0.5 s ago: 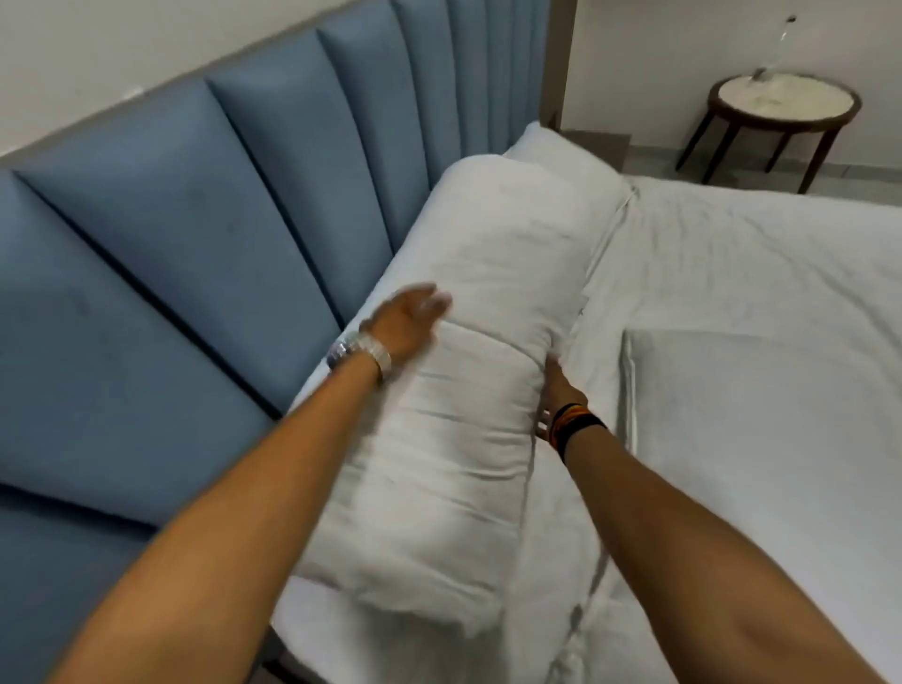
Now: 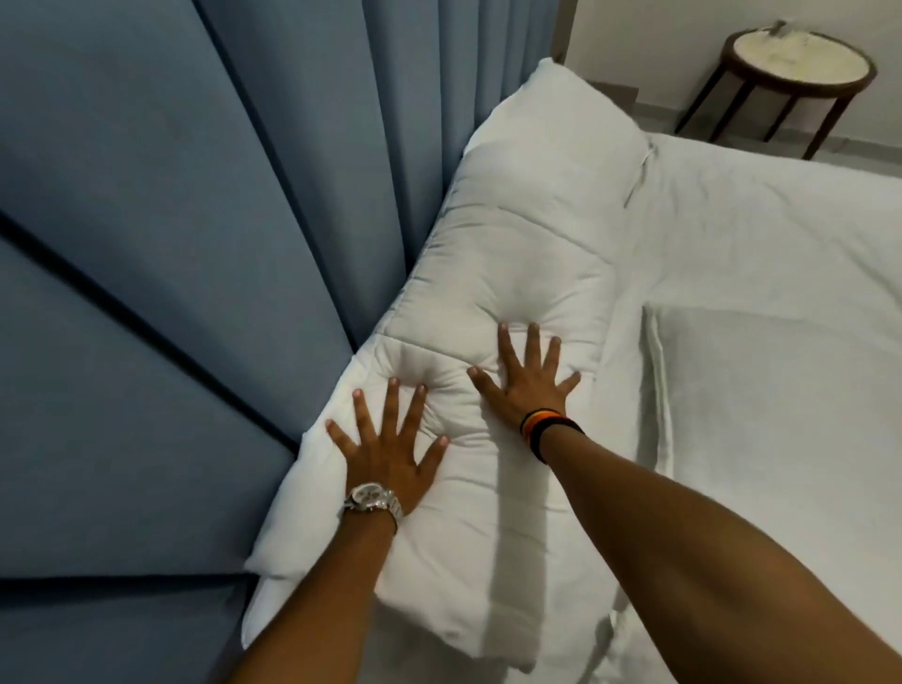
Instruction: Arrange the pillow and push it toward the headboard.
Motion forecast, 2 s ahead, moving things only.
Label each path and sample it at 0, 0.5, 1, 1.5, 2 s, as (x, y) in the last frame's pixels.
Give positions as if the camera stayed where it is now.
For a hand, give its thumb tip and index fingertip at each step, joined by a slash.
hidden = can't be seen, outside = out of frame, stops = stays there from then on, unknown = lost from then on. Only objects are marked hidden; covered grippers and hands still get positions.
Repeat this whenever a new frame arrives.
wrinkled white pillow: (451, 402) (439, 382) stops
smooth white pillow with faint stripes: (789, 465) (789, 465) (749, 527) (611, 292) (481, 380)
left hand: (441, 443)/(415, 394) (714, 562)/(675, 494) outside/(823, 489) (846, 148)/(730, 83) (416, 326)/(371, 275)
right hand: (474, 368)/(503, 328) outside outside outside (475, 261)/(534, 198)

